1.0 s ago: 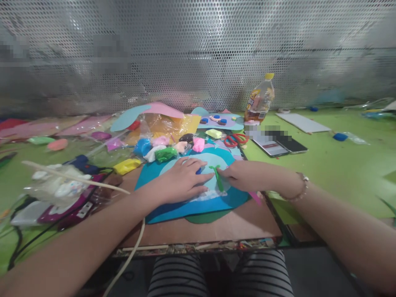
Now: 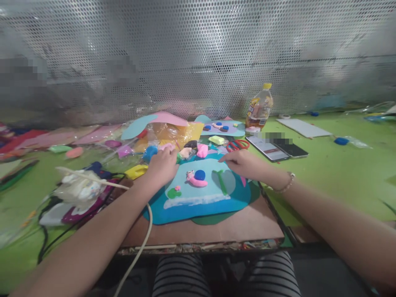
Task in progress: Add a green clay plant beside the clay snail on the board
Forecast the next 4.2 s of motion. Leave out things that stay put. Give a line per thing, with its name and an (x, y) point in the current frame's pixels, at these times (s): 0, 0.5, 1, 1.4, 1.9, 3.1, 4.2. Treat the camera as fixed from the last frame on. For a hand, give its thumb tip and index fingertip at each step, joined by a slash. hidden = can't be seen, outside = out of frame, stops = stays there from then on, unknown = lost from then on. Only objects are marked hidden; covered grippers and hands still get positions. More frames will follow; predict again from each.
green clay in plastic wrapper: (178, 158) (183, 156) (191, 172) (184, 162) (177, 153) hidden hidden
left hand: (177, 164)/(176, 154) (180, 162)/(185, 151) (205, 176)/(206, 163) (206, 179)/(205, 176) (191, 156)/(186, 148) (181, 163)/(181, 160) (179, 165)/(189, 158)
right hand: (230, 164)/(218, 164) (226, 163)/(213, 162) (222, 178)/(202, 173) (217, 188)/(203, 185) (237, 153)/(219, 149) (232, 156)/(219, 158) (230, 161)/(222, 163)

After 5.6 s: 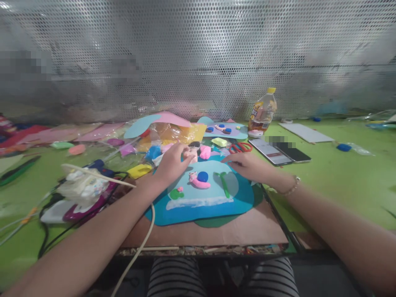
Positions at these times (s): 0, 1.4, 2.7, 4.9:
green clay in plastic wrapper: (183, 156) hidden hidden (189, 162)
left hand: (190, 156)/(188, 153) (191, 161)/(194, 152) (198, 164)/(196, 157) (191, 165)/(188, 157)

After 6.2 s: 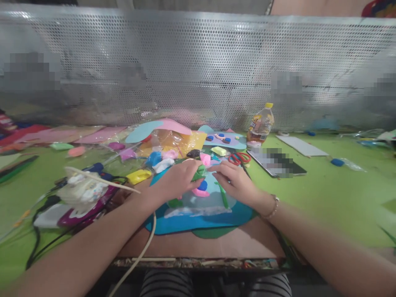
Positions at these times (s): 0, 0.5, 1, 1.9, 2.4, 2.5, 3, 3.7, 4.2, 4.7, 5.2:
green clay in plastic wrapper: (199, 172) (203, 175) (209, 181) (205, 181) (202, 175) (203, 175) (205, 180) (183, 165) hidden hidden hidden
left hand: (201, 179)/(202, 166) (206, 181)/(205, 171) (209, 189)/(203, 181) (206, 186)/(205, 177) (206, 180)/(203, 171) (206, 180)/(203, 172) (207, 185)/(205, 176) (186, 169)/(183, 154) (202, 176)/(204, 167) (203, 179)/(204, 175) (203, 178)/(204, 176)
right hand: (216, 175)/(208, 171) (218, 174)/(207, 172) (213, 184)/(212, 185) (214, 181)/(213, 183) (227, 167)/(226, 164) (224, 169)/(220, 166) (217, 182)/(212, 181) (225, 164)/(219, 164) (218, 170)/(213, 169) (222, 172)/(212, 169) (215, 175)/(212, 176)

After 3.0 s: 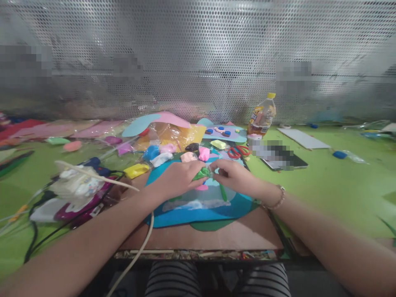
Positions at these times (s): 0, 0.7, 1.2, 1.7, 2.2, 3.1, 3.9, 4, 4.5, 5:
green clay in plastic wrapper: (203, 173) (181, 159) hidden hidden hidden hidden hidden hidden hidden hidden
small green clay piece: (217, 159) (219, 156) (213, 162) (217, 163) hidden hidden hidden hidden (204, 172) (204, 175)
pink sculpting tool: hidden hidden (242, 185) (241, 185) (241, 187) (241, 188) (242, 189) (241, 190) (238, 196) hidden
left hand: (205, 179)/(203, 170) (184, 163)/(180, 147) (200, 169)/(202, 160) (200, 172)/(202, 169) (200, 172)/(202, 169) (200, 173)/(203, 172) (204, 176)/(204, 169) (207, 180)/(204, 168) (206, 177)/(207, 167) (211, 186)/(209, 170)
right hand: (214, 176)/(209, 175) (224, 157)/(217, 157) (216, 164)/(211, 162) (220, 166)/(210, 162) (213, 168)/(210, 169) (214, 168)/(208, 166) (210, 175)/(211, 174) (209, 175)/(213, 178) (210, 175)/(197, 174) (208, 192)/(190, 183)

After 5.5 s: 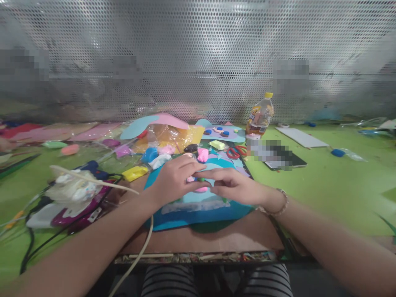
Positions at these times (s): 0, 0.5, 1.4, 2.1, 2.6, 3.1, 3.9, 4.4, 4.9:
small green clay piece: (202, 180) (202, 181) (201, 182) (202, 181) (200, 171) (200, 170) (203, 175) (202, 174) hidden
left hand: (210, 186)/(206, 170) (209, 190)/(205, 171) (210, 189)/(207, 175) (211, 190)/(210, 170) (206, 178)/(206, 170) (205, 176)/(205, 170) (210, 183)/(203, 178) (206, 178)/(206, 171) (208, 181)/(204, 174)
right hand: (209, 190)/(192, 182) (210, 192)/(191, 182) (207, 190)/(190, 184) (203, 181)/(195, 184) (214, 180)/(198, 175) (217, 182)/(197, 176) (205, 177)/(196, 179) (213, 167)/(196, 180) (211, 169)/(194, 180)

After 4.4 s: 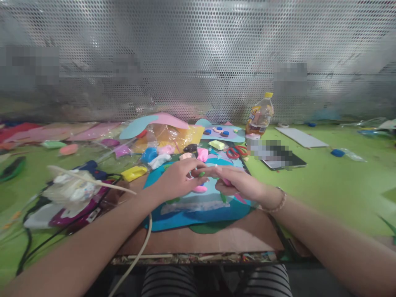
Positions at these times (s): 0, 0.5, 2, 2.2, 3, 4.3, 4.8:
left hand: (207, 177)/(206, 170) (208, 181)/(204, 173) (206, 172)/(199, 172) (207, 175)/(199, 174) (208, 173)/(202, 179) (204, 171)/(202, 173) (203, 166)/(204, 166)
right hand: (213, 167)/(196, 179) (212, 169)/(194, 180) (215, 163)/(198, 176) (212, 164)/(198, 181) (209, 170)/(205, 166) (209, 169)/(207, 169) (209, 168)/(208, 168)

